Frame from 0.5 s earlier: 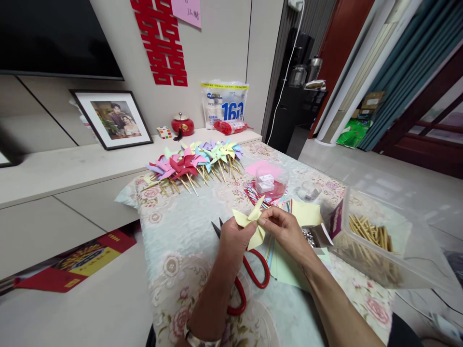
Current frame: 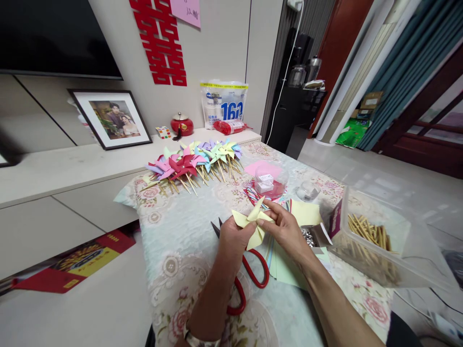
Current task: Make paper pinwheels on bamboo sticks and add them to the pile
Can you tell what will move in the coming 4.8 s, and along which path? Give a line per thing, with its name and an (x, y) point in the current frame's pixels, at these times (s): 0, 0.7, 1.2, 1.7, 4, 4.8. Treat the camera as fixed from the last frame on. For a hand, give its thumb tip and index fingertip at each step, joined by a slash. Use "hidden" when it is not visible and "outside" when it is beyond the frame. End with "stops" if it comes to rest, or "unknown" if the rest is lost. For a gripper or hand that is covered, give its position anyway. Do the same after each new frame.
left hand: (260, 221)/(257, 215) (260, 222)/(257, 217) (262, 222)/(259, 217) (260, 222)/(255, 213) (379, 257)/(405, 257) (448, 190)/(429, 181)
right hand: (257, 219)/(259, 200) (256, 222)/(255, 202) (258, 220)/(258, 205) (263, 213)/(261, 220) unknown

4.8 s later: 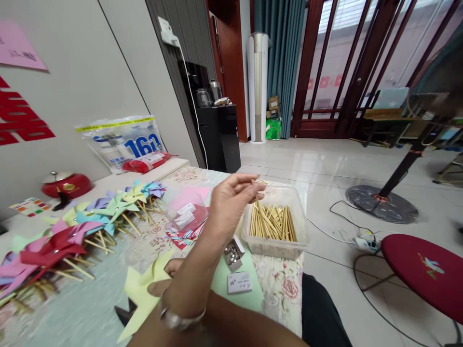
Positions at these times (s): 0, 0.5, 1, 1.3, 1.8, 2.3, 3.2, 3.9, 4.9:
yellow paper pinwheel: hidden (174, 252) (164, 263) (155, 282) (147, 294) (144, 299) (140, 308) (145, 301) (133, 312)
bamboo stick: (259, 181) (112, 323) (125, 313) (121, 319) (114, 333) (116, 331) (131, 294) (130, 296) outside
left hand: (262, 186)/(257, 180) (111, 284)/(113, 265) (128, 284)/(134, 276) (123, 290)/(133, 281) (115, 295)/(131, 281) (116, 294)/(132, 282) (129, 298)/(136, 288) (126, 302)/(138, 290) (111, 331)/(126, 307)

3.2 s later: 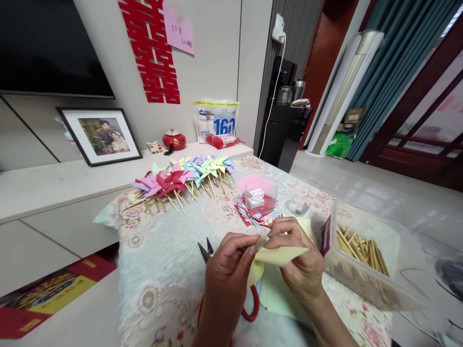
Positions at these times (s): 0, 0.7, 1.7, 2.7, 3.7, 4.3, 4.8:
yellow paper pinwheel: (266, 259) (267, 256) (268, 260) (274, 269) (258, 267) (250, 254) (253, 239)
bamboo stick: (258, 243) (258, 245) (207, 267) (209, 265) (207, 260) (226, 280) (240, 296)
left hand: (257, 246)/(261, 241) (256, 248)/(263, 243) (248, 263)/(264, 252) (254, 273)/(269, 261) (250, 266)/(260, 276) (252, 262)/(251, 261) (258, 260)/(254, 246)
right hand: (270, 245)/(261, 247) (271, 242)/(263, 246) (275, 248)/(267, 247) (281, 255)/(273, 255) (270, 264)/(266, 266) (258, 251)/(260, 254) (269, 235)/(262, 221)

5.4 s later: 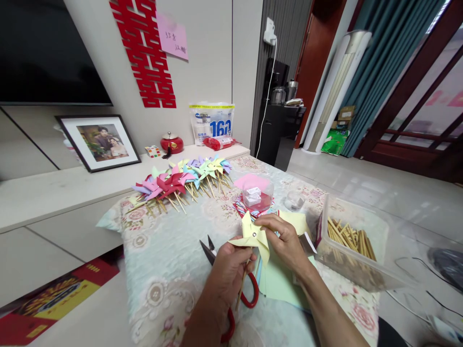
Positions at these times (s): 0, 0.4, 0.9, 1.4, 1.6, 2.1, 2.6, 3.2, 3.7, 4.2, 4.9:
yellow paper pinwheel: (254, 235) (254, 235) (252, 233) (238, 223) (238, 223) (228, 220) (214, 219) (224, 212) (221, 218) (227, 209) (202, 171)
bamboo stick: (242, 280) (242, 280) (242, 278) (243, 266) (243, 266) (236, 254) (227, 246) (236, 237) (235, 243) (238, 235) (207, 192)
left hand: (259, 251)/(253, 244) (259, 252)/(253, 243) (257, 248)/(250, 240) (248, 238)/(239, 228) (248, 238)/(240, 228) (239, 234)/(231, 227) (227, 229)/(222, 227) (206, 222)/(210, 212) (218, 227)/(213, 214) (203, 224)/(211, 215) (206, 234)/(203, 226)
right hand: (266, 228)/(254, 224) (265, 227)/(255, 224) (266, 223)/(258, 217) (255, 231)/(250, 222) (256, 231)/(249, 224) (254, 231)/(250, 230) (231, 265)/(239, 269) (240, 256)/(248, 262) (240, 263)/(248, 268) (239, 255)/(247, 261) (208, 208)/(211, 211)

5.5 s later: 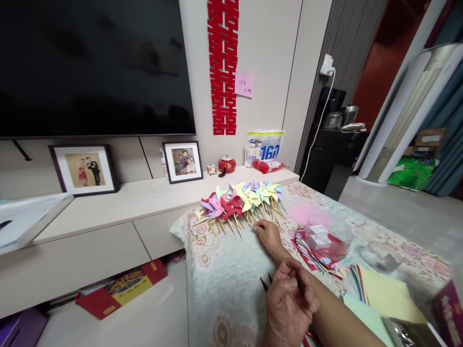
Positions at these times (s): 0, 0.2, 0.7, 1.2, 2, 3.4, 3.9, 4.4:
left hand: (296, 282)/(297, 267) (296, 281)/(297, 267) (297, 282)/(298, 266) (298, 281)/(300, 265) (303, 283)/(304, 266) (334, 295)/(332, 283) (335, 297)/(333, 284) (336, 298)/(334, 284)
right hand: (255, 227)/(254, 230) (255, 226)/(254, 229) (257, 230)/(256, 234) (257, 232)/(257, 237) (297, 245)/(293, 245) (394, 296)/(373, 273) (386, 281)/(381, 271) (382, 281)/(386, 280)

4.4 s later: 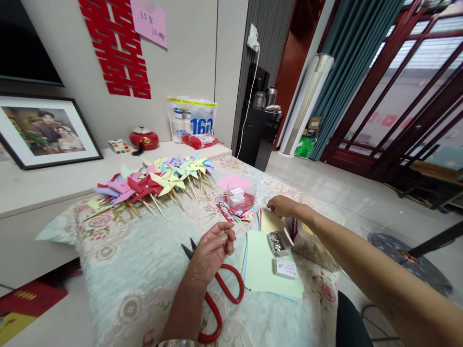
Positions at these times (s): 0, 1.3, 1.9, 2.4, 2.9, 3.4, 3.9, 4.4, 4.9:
yellow slit paper square: (272, 222) (272, 222) (272, 222) (274, 220) (275, 222) (278, 216) (250, 217) (234, 228) (229, 229)
left hand: (230, 236)/(232, 227) (230, 234)/(233, 227) (230, 235)/(234, 228) (231, 235)/(233, 228) (230, 235)/(233, 227) (231, 234)/(233, 228) (219, 223)/(227, 219) (235, 233)/(235, 221) (235, 231)/(231, 221)
right hand: (270, 216)/(272, 214) (273, 214)/(273, 211) (272, 213)/(272, 211) (269, 213)/(269, 211) (279, 217)/(272, 214) (278, 209)/(275, 207) (254, 207)/(257, 205) (241, 220)/(241, 217) (244, 224)/(242, 216)

